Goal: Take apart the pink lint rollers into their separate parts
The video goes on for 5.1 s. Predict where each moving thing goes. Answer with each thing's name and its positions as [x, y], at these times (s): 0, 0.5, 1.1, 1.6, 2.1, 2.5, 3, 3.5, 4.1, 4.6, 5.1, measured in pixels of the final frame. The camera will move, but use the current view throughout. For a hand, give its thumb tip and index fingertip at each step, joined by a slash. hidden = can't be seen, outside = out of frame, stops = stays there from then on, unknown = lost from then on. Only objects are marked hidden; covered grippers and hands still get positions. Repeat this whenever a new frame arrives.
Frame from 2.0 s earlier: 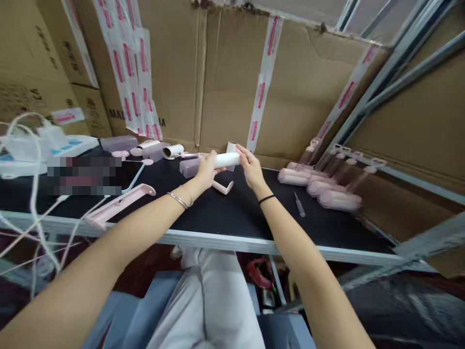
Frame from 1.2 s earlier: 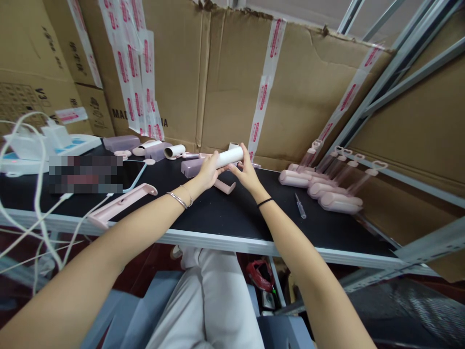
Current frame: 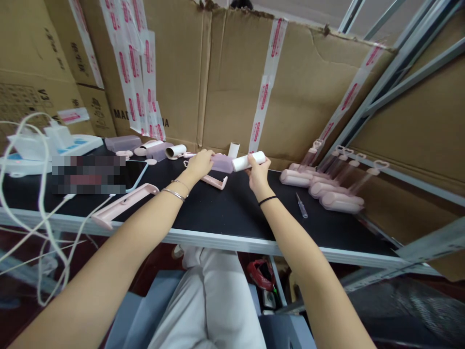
white adhesive roll: [248, 161] [250, 157] [244, 165] [236, 167] [240, 164] [254, 158] [250, 166] [253, 168] [250, 167] [247, 166] [241, 166]
pink roller frame: [214, 181] [220, 182] [222, 169] [223, 170] [229, 163] [244, 153] [240, 171] [245, 163] hidden hidden hidden
round pink end cap: hidden hidden hidden hidden hidden [241, 203] [237, 189] [234, 174] [240, 169] hidden hidden
translucent purple roller cover: [198, 167] [211, 167] stops
left hand: [213, 162]/[217, 156] [209, 188]/[211, 179] [224, 148]/[228, 145] [232, 148]/[235, 146] [243, 164]/[236, 142] [247, 167]/[246, 170] [246, 212]/[245, 204] [242, 183]/[243, 179] [245, 172]/[248, 161] [248, 176]/[247, 157] [238, 171]/[240, 150]
right hand: [250, 154]/[261, 154] [253, 150]/[263, 144] [236, 164]/[241, 141] [230, 169]/[233, 144] [235, 162]/[242, 140] [251, 153]/[263, 141] [245, 162]/[258, 149] [252, 156]/[257, 156] [254, 157]/[254, 160] [250, 156]/[247, 160] [246, 157]/[245, 161]

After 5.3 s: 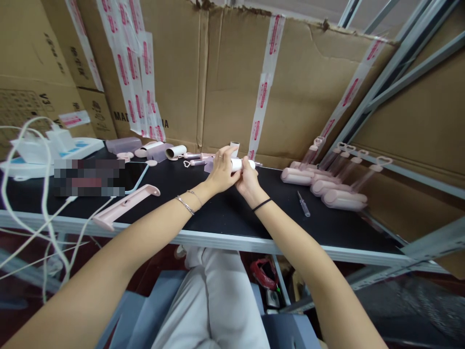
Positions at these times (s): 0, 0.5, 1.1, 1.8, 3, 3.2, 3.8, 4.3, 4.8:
white adhesive roll: [241, 165] [239, 164] [247, 160] [236, 165] [244, 168] [245, 168] [244, 177] [237, 179] [237, 176]
pink roller frame: hidden hidden hidden hidden [235, 174] [234, 174] [241, 187] stops
left hand: [238, 170]/[237, 147] [238, 169]/[235, 147] [243, 172]/[239, 146] [240, 186]/[238, 142] [229, 182]/[231, 179] [229, 181]/[235, 179] [228, 177]/[233, 170] [228, 182]/[229, 177] [227, 182]/[229, 174]
right hand: [244, 156]/[245, 160] [241, 155]/[246, 160] [255, 149]/[252, 153] [234, 163]/[239, 144] unknown

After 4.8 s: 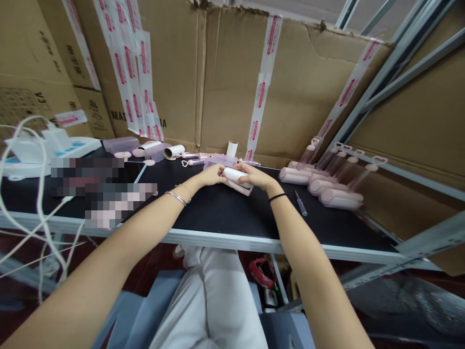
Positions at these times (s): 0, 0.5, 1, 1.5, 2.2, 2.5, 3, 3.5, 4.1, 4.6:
white adhesive roll: [235, 175] [239, 167] [240, 162] [241, 167] [252, 162] [253, 166] [251, 166] [253, 164] stops
pink roller frame: [238, 187] [231, 164] [228, 160] [229, 176] [244, 155] [246, 157] stops
left hand: [225, 182]/[227, 174] [230, 163]/[232, 156] [230, 167]/[234, 154] [232, 159]/[234, 151] [245, 168]/[246, 167] [244, 166]/[244, 168] [251, 168]/[236, 172] [249, 168]/[239, 172] [245, 165]/[237, 171] [245, 166]/[239, 171]
right hand: [238, 182]/[232, 171] [240, 179]/[235, 162] [239, 172]/[235, 157] [234, 173]/[234, 154] [258, 144]/[258, 141] [262, 147]/[259, 148] [261, 150]/[255, 153] [263, 152]/[265, 152] stops

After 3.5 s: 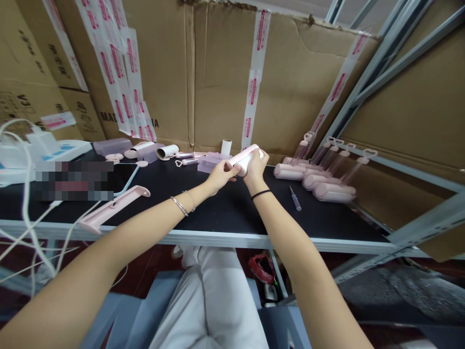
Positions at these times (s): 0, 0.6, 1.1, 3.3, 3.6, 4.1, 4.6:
white adhesive roll: [247, 162] [245, 163] [247, 161] [251, 156] [229, 148] [225, 148] [223, 151]
pink roller frame: [242, 155] [240, 157] [242, 156] [251, 148] [236, 145] [236, 143] [231, 146]
translucent purple roller cover: [206, 166] [206, 166] [206, 166] [223, 165] [211, 150] [212, 156] [210, 154]
left hand: [242, 166]/[233, 170] [238, 163]/[230, 169] [238, 164]/[232, 169] [225, 160]/[224, 165] [205, 139]/[220, 147] [206, 141]/[217, 148] [209, 144]/[211, 148]
right hand: [256, 150]/[259, 149] [253, 151]/[256, 152] [256, 149]/[258, 149] [268, 146]/[267, 149] [238, 148]/[239, 151] [236, 148]/[234, 152] [230, 152]/[228, 152]

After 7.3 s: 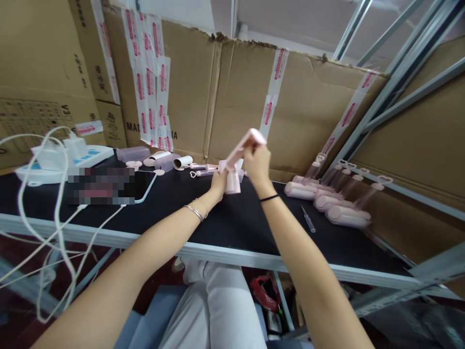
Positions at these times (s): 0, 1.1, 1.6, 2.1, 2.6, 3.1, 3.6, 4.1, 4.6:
white adhesive roll: [230, 178] [217, 170] [224, 172] [231, 174] [230, 174] [232, 174] [247, 172] hidden hidden
pink roller frame: [237, 179] [220, 167] [229, 171] [241, 174] [240, 174] [243, 175] [261, 172] [306, 188] [292, 180]
translucent purple roller cover: [223, 174] [208, 168] [217, 170] [228, 173] [227, 172] [229, 173] [246, 171] [303, 196] [289, 184]
pink roller frame: [243, 146] [246, 196] stops
pink handle with heart loop: hidden [245, 177] [269, 159] [266, 175] [268, 175] [272, 175] [286, 169] [316, 169] [304, 165]
left hand: [228, 164]/[226, 169] [213, 158]/[213, 164] unknown
right hand: [245, 147]/[243, 144] [249, 180]/[251, 177] [275, 148]/[277, 156] [270, 166]/[272, 173] [269, 168]/[269, 172] [268, 168]/[270, 172] [267, 165]/[266, 170] [312, 184]/[316, 180] [301, 181]/[306, 178]

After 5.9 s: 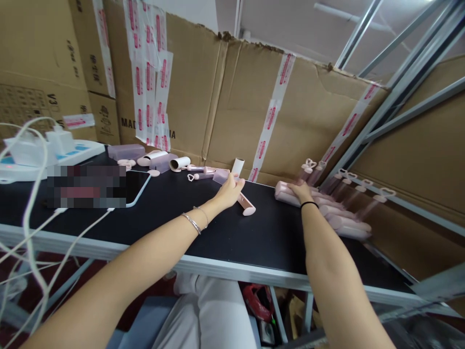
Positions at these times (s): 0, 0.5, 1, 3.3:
pink handle with heart loop: [304, 173] [291, 166] stops
white adhesive roll: [238, 167] [238, 167] [238, 167] [259, 185]
left hand: [242, 179]/[238, 175] [243, 181]/[239, 178] [244, 182]/[242, 179] [220, 186]/[229, 176]

